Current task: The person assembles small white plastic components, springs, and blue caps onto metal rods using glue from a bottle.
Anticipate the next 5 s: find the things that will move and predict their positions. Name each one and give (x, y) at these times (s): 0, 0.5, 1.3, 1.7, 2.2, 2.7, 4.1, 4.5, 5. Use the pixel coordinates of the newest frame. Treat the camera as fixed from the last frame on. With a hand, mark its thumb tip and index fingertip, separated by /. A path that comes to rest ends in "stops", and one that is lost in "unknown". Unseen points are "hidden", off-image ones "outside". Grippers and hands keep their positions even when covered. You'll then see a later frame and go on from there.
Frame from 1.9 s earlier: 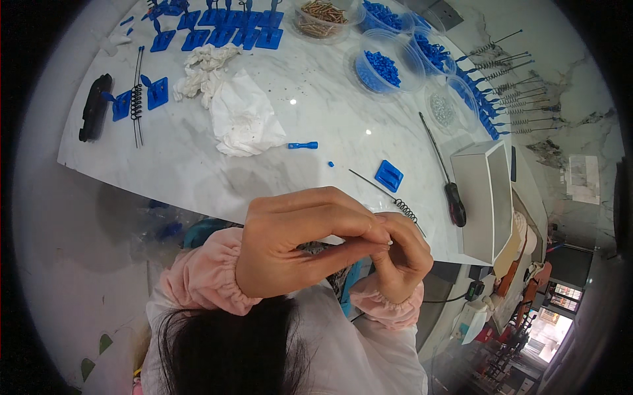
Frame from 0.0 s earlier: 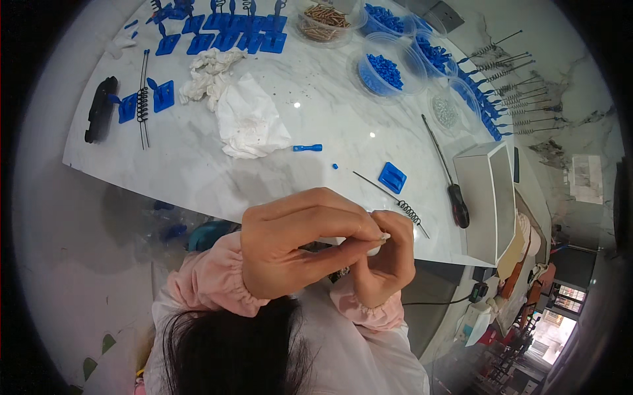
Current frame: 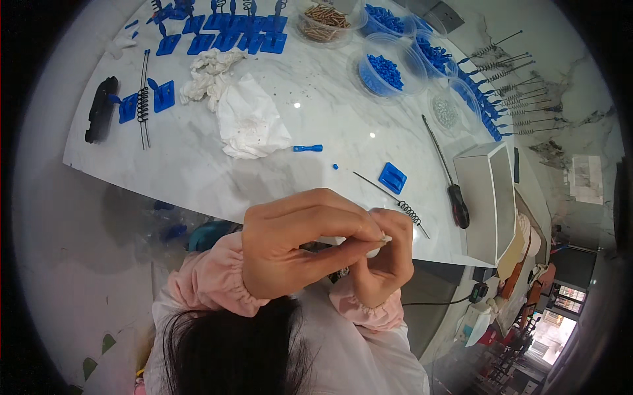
small white glue bottle: (374, 249) (370, 248) (367, 246) (366, 245) (374, 237) (384, 231) (365, 235) (375, 248) hidden
left hand: (356, 244)/(367, 231) (360, 239)/(373, 223) (357, 241)/(371, 228) (355, 233)/(366, 219) (325, 223)/(334, 209) (224, 152)/(217, 141) (320, 205)/(334, 186) (368, 233)/(384, 220) (360, 249)/(378, 235)
right hand: (355, 243)/(374, 218) (344, 249)/(354, 223) (339, 248)/(351, 220) (340, 245)/(356, 218) (354, 245)/(363, 218) (370, 236)/(376, 211) (352, 245)/(357, 214) (351, 253)/(355, 217) (345, 249)/(354, 226)

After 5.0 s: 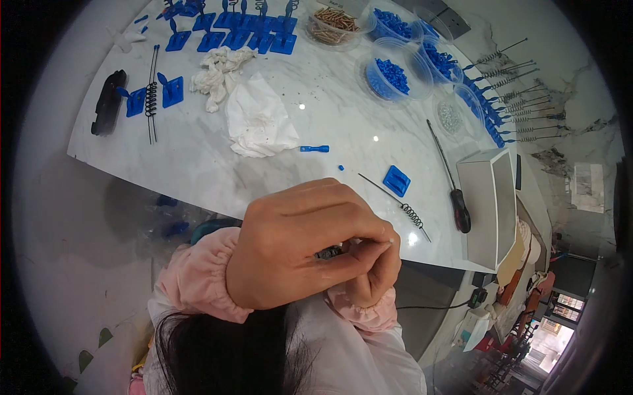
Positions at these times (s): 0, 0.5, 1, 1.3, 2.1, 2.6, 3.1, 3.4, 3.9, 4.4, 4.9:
small white glue bottle: hidden hidden hidden hidden hidden hidden (372, 249) (385, 238) (386, 233) stops
left hand: (363, 248)/(381, 233) (369, 251)/(382, 238) (370, 247)/(379, 235) (369, 251)/(378, 236) (366, 250)/(376, 239) (371, 256)/(375, 242) (352, 243)/(358, 227) (244, 134)/(243, 133) (194, 72)/(200, 60) (220, 90)/(214, 81) (200, 112)/(225, 109)
right hand: (347, 248)/(357, 226) (352, 246)/(364, 224) (347, 251)/(357, 227) (347, 250)/(354, 226) (342, 256)/(352, 229) (336, 259)/(344, 234) (347, 253)/(350, 228) (371, 246)/(375, 221) (374, 239)/(376, 217) stops

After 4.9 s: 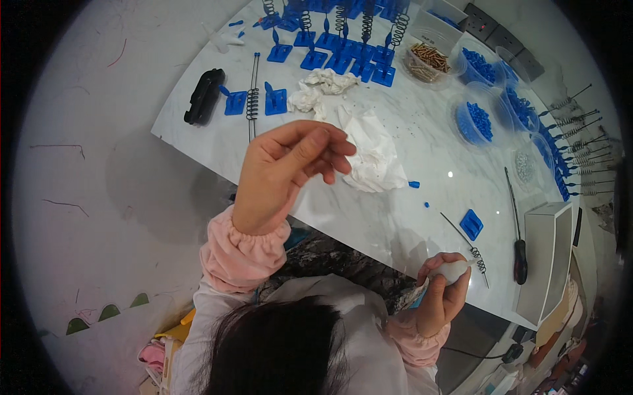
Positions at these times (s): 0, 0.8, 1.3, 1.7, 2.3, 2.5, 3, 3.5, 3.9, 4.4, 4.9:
small white glue bottle: (451, 271) (452, 271) (452, 273) (482, 277) (476, 271) (473, 272) (475, 283) (506, 294) (496, 284) (477, 274) (482, 279)
tiny blue cap: (426, 204) (426, 204) (426, 204) (426, 204) (426, 204) (426, 204) (426, 204) (426, 204) (426, 204) (443, 231) (463, 267)
left hand: (315, 133)/(337, 134) (327, 161)/(340, 173) (341, 159)/(347, 151) (317, 87)/(309, 76) (283, 85)/(301, 67) (277, 87)/(292, 68) (296, 87)/(293, 66) (386, 167)/(401, 144) (404, 206)/(426, 192) (410, 216)/(433, 210) (445, 268)/(460, 237)
right hand: (438, 275)/(445, 255) (442, 276)/(447, 256) (444, 278)/(447, 257) (473, 279)/(480, 262) (466, 275)/(476, 257) (461, 277)/(470, 257) (471, 297)/(470, 268) (496, 292)/(503, 283) (488, 288)/(494, 271) (470, 283)/(480, 260) (480, 293)/(490, 263)

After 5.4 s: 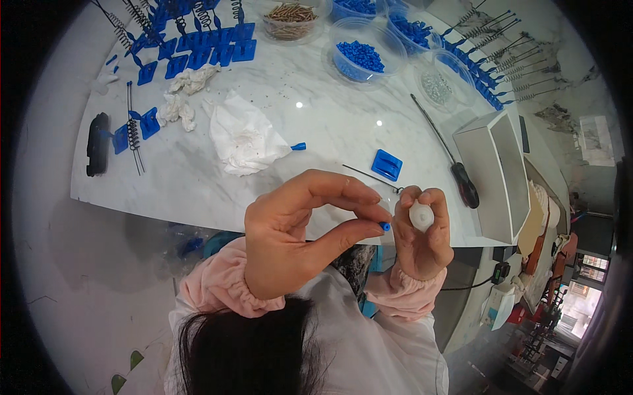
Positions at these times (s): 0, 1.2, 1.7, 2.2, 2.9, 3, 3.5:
small white glue bottle: (421, 216) (447, 227) (452, 228) (446, 211) (463, 219) (463, 222) (473, 226)
tiny blue cap: (385, 226) (392, 239) (396, 242) (398, 241) (411, 241) stops
left hand: (362, 230)/(362, 188) (368, 247)/(365, 202) (371, 246)/(367, 202) (374, 248)/(366, 201) (383, 251)/(374, 201) stops
right hand: (438, 231)/(415, 199) (458, 242)/(448, 202) (461, 249)/(457, 206) (459, 227)/(456, 186) (469, 230)/(479, 192) (469, 233)/(482, 194) (479, 236)/(495, 202)

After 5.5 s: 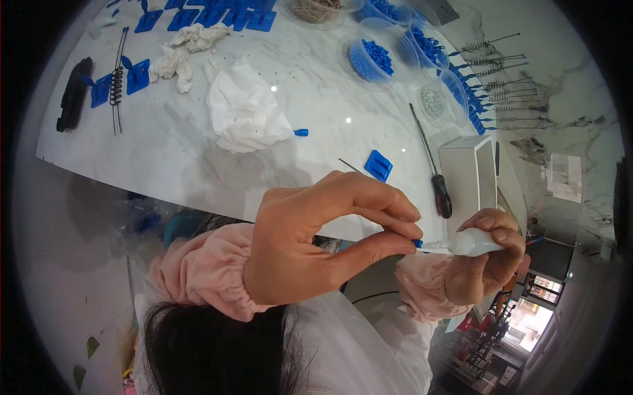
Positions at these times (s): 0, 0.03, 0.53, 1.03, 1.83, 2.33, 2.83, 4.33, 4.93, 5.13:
small white glue bottle: (473, 242) (472, 241) (474, 245) (472, 246) (474, 247) (478, 246) (481, 244) (488, 240) stops
tiny blue cap: (417, 243) (417, 242) (414, 245) (412, 244) (412, 243) (412, 240) (411, 234) (416, 230) stops
left hand: (384, 246)/(403, 206) (384, 246)/(403, 206) (382, 249)/(399, 205) (381, 250)/(395, 211) (380, 246)/(391, 208) (381, 245)/(390, 205) (383, 239)/(390, 197) (387, 235)/(395, 190) (385, 234)/(393, 189) (383, 233)/(389, 188)
right hand: (479, 257)/(498, 230) (478, 257)/(498, 229) (480, 258)/(499, 232) (477, 254)/(495, 239) (478, 253)/(497, 238) (481, 251)/(501, 239) (491, 254)/(509, 239) (496, 253)/(511, 234) (498, 249)/(514, 232) (497, 247)/(513, 232)

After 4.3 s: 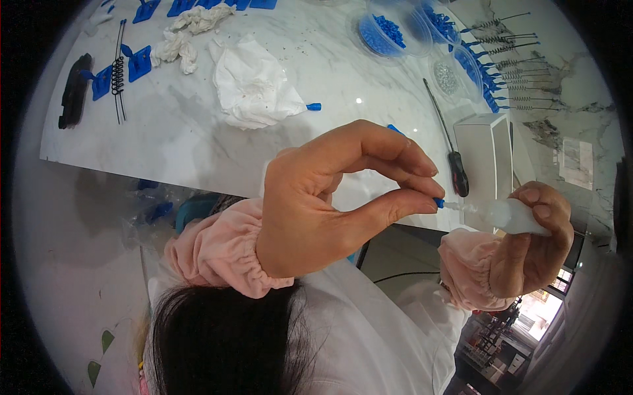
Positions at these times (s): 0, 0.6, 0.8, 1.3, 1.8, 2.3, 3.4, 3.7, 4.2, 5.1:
small white glue bottle: (510, 216) (512, 217) (511, 215) (511, 216) (512, 216) (512, 217) (512, 217) (516, 212) (447, 145) (442, 136)
tiny blue cap: (439, 202) (438, 201) (435, 200) (434, 200) (433, 199) (434, 200) (432, 199) (432, 202) (379, 173) (219, 113)
large white tissue sheet: (254, 86) (254, 86) (254, 86) (254, 86) (254, 86) (254, 86) (254, 86) (254, 86) (254, 86) (231, 61)
left hand: (408, 208)/(416, 159) (406, 207)/(415, 158) (404, 206)/(411, 157) (400, 206)/(407, 157) (401, 205)/(408, 156) (400, 205)/(408, 156) (397, 205)/(406, 156) (401, 208)/(409, 158) (358, 181)/(356, 137) (209, 121)/(190, 98)
right hand: (519, 230)/(534, 210) (520, 226)/(537, 208) (520, 224)/(536, 208) (517, 224)/(535, 210) (516, 225)/(535, 212) (517, 227)/(536, 214) (516, 224)/(535, 215) (516, 224)/(539, 195) (444, 151)/(459, 138) (260, 130)/(253, 106)

